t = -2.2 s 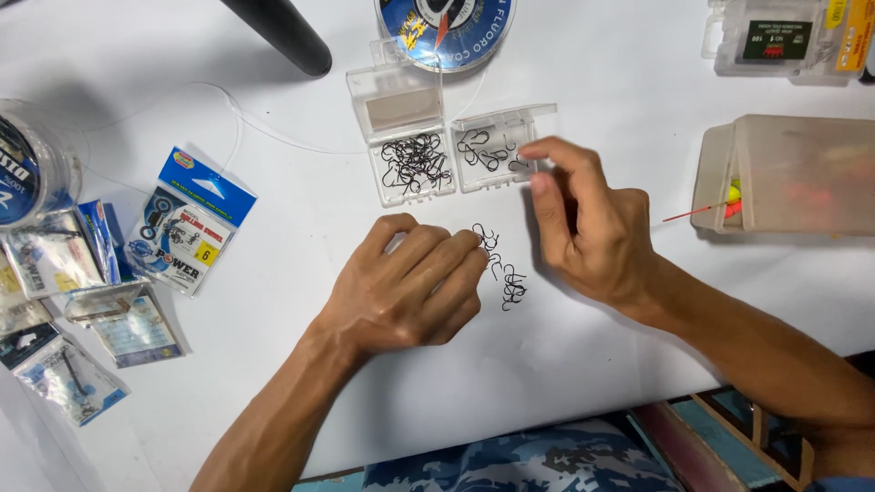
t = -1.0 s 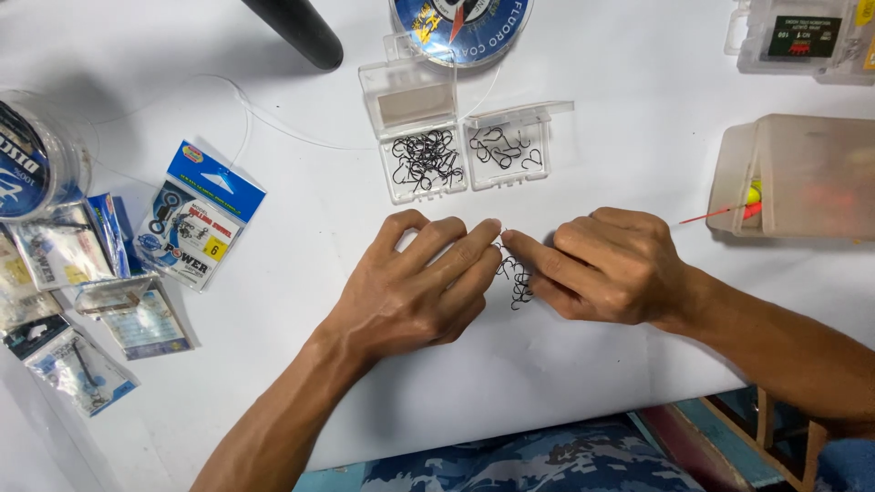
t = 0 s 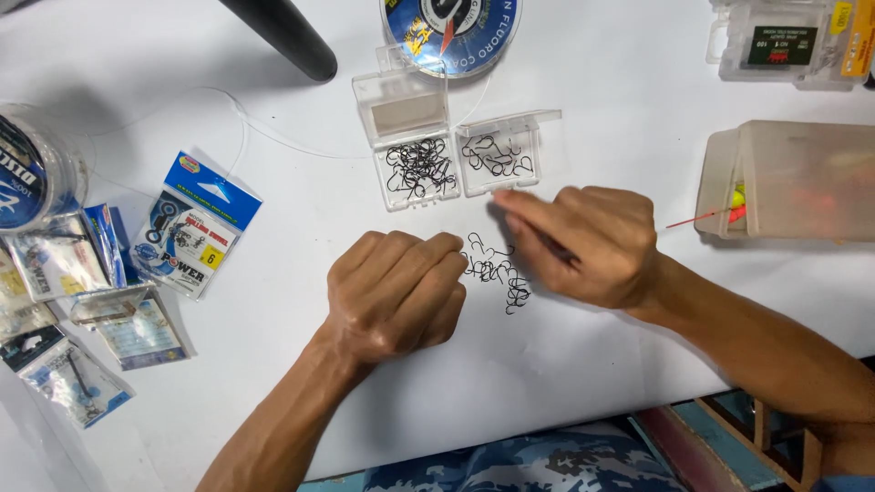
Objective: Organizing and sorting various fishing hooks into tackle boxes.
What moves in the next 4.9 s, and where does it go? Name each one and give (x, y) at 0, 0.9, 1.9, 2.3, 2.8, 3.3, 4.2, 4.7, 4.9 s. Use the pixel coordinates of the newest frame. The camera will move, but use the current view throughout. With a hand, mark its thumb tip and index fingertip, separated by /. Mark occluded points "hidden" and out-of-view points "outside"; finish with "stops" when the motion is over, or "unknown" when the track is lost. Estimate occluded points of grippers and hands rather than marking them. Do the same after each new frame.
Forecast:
left hand: (430, 261)/(452, 266) (453, 268)/(484, 243) (448, 261)/(471, 247) (469, 243)/(496, 188) (474, 279)/(485, 264) (483, 279)/(490, 264) (476, 276)/(513, 248) (480, 269)/(512, 238) (454, 235)/(457, 191)
right hand: (515, 216)/(502, 200) (530, 251)/(491, 243) (536, 244)/(491, 236) (555, 240)/(517, 241) (543, 242)/(504, 231) (511, 226)/(501, 221) (536, 219)/(526, 209) (526, 224)/(517, 214) (529, 236)/(527, 225)

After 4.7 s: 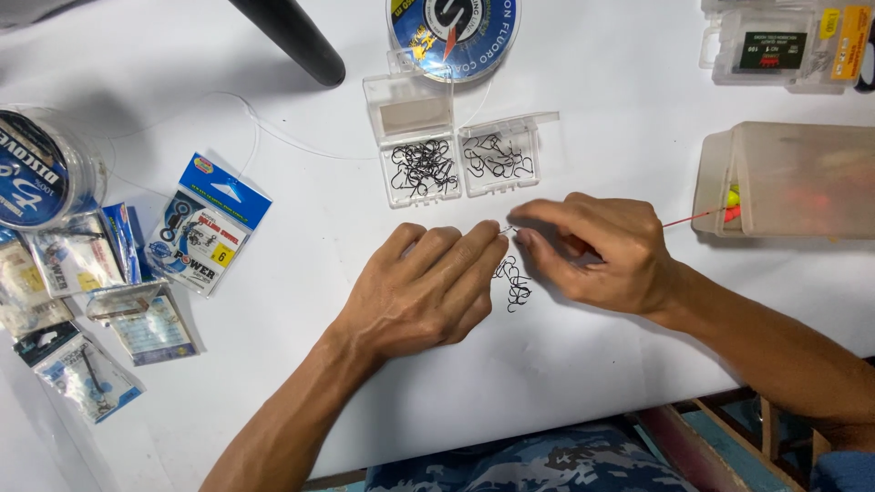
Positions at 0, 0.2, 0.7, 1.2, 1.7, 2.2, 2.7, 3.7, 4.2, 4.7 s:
black fishing hook: hidden hidden hidden hidden hidden hidden hidden hidden (506, 223) (513, 248)
left hand: (481, 268)/(511, 239) (455, 235)/(458, 193) (495, 270)/(492, 266) (502, 278)/(508, 251) (514, 286)/(514, 249) (435, 210)/(429, 171) (454, 233)/(462, 215) (474, 261)/(500, 241) (465, 264)/(490, 224) (481, 267)/(509, 254)
right hand: (525, 226)/(516, 216) (528, 237)/(526, 227) (559, 251)/(513, 235) (523, 231)/(527, 235) (524, 239)/(524, 235) (535, 256)/(514, 264) (537, 261)/(510, 268) (550, 232)/(509, 221) (529, 231)/(518, 228) (522, 245)/(522, 237)

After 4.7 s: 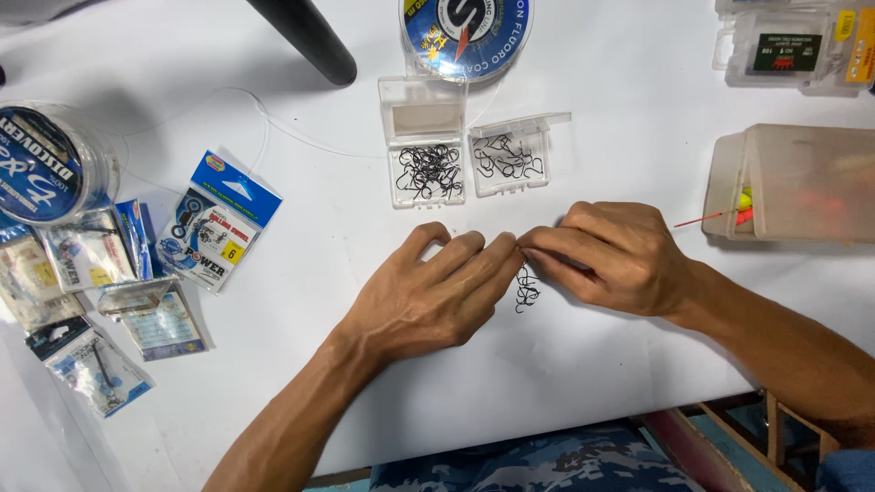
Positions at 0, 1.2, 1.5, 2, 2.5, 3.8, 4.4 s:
black fishing hook: hidden hidden hidden (542, 225) hidden (538, 229) (514, 223)
left hand: (488, 265)/(516, 252) (482, 261)/(506, 239) (475, 262)/(503, 232) (477, 260)/(497, 233) (486, 260)/(500, 238) (474, 245)/(495, 226) (494, 260)/(508, 232)
right hand: (529, 244)/(529, 236) (549, 260)/(520, 250) (545, 258)/(512, 244) (521, 249)/(533, 242) (522, 231)/(527, 228) (554, 257)/(551, 242) (546, 255)/(521, 238)

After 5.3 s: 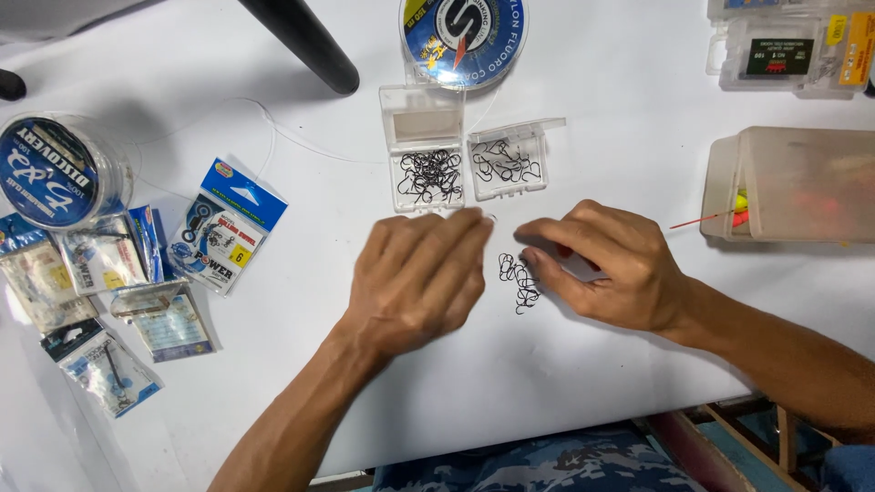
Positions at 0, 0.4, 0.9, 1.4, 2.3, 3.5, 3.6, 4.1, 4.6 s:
black fishing hook: (489, 219) (433, 135) stops
black fishing hook: hidden hidden hidden hidden hidden (509, 243) (510, 247) (513, 249) (495, 223)
left hand: (475, 251)/(494, 230) (441, 217)/(455, 188) (494, 266)/(511, 243) (500, 270)/(511, 243) (499, 248)/(498, 211) (479, 287)/(503, 272) (480, 287)/(503, 272) (484, 286)/(515, 267) (473, 265)/(503, 237)
right hand: (523, 247)/(522, 232) (535, 258)/(511, 258) (536, 249)/(516, 234) (527, 240)/(518, 224) (540, 242)/(519, 244) (523, 240)/(518, 241) (522, 243)/(520, 243) (529, 244)/(512, 237) (516, 253)/(511, 238)

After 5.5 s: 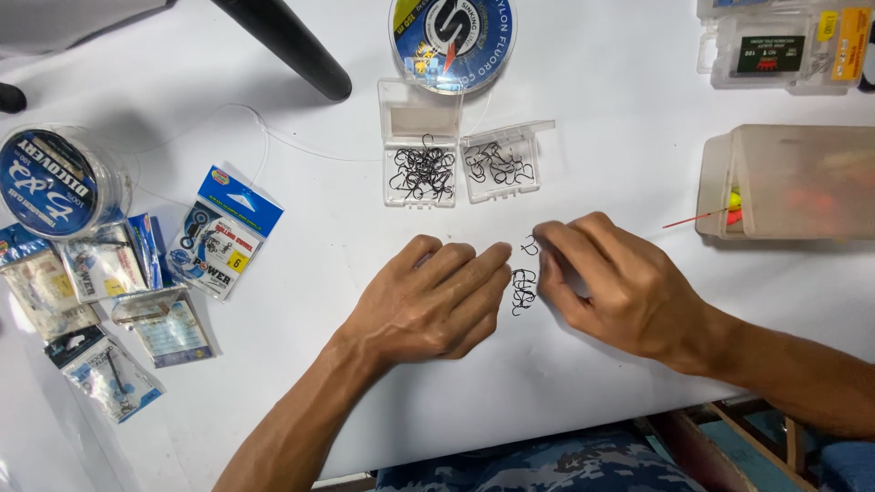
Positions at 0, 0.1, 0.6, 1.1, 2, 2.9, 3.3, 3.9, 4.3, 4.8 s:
black fishing hook: (529, 246) (527, 245) (521, 225) (517, 225) (512, 255) hidden hidden hidden hidden hidden
left hand: (494, 281)/(499, 273) (493, 284)/(503, 274) (496, 290)/(503, 276) (502, 297)/(500, 283) (507, 280)/(506, 268) (486, 278)/(493, 269) (495, 291)/(509, 273) (437, 218)/(437, 201) (502, 302)/(502, 287) (501, 286)/(499, 278)
right hand: (549, 246)/(543, 234) (555, 252)/(546, 241) (547, 247)/(525, 229) (552, 243)/(524, 232) (522, 255)/(521, 251) (524, 265)/(510, 261) (520, 256)/(518, 252) (521, 272)/(511, 274) (535, 246)/(511, 241) (530, 244)/(520, 240)

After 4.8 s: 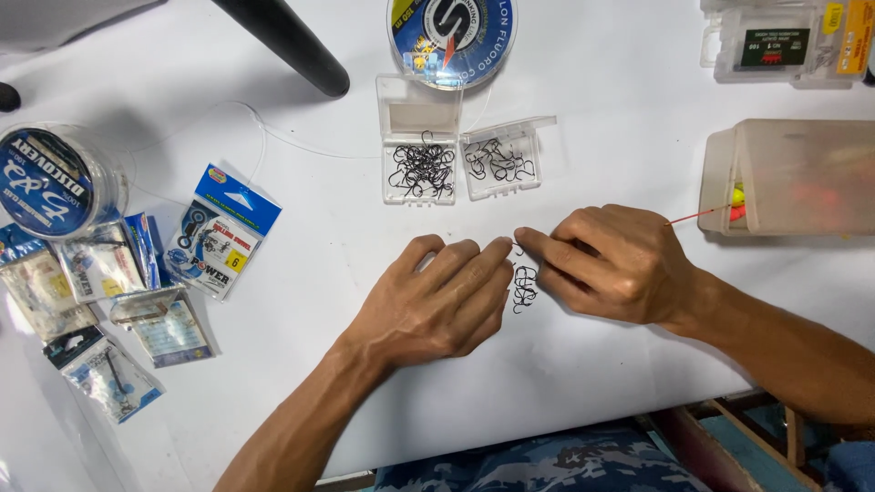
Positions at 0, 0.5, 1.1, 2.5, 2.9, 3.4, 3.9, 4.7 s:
black fishing hook: hidden hidden hidden (500, 271) (500, 271) (500, 271) (500, 271) (493, 235)
left hand: (505, 282)/(503, 273) (506, 281)/(505, 264) (506, 284)/(510, 258) (437, 214)/(441, 179) (403, 219)/(434, 207) (428, 211)/(439, 207) (507, 300)/(501, 274) (491, 271)/(497, 247)
right hand: (534, 238)/(523, 235) (527, 252)/(533, 257) (521, 246)/(516, 233) (537, 269)/(509, 261) (544, 264)/(510, 262) (540, 266)/(508, 261) (529, 268)/(507, 257) (543, 255)/(520, 248)

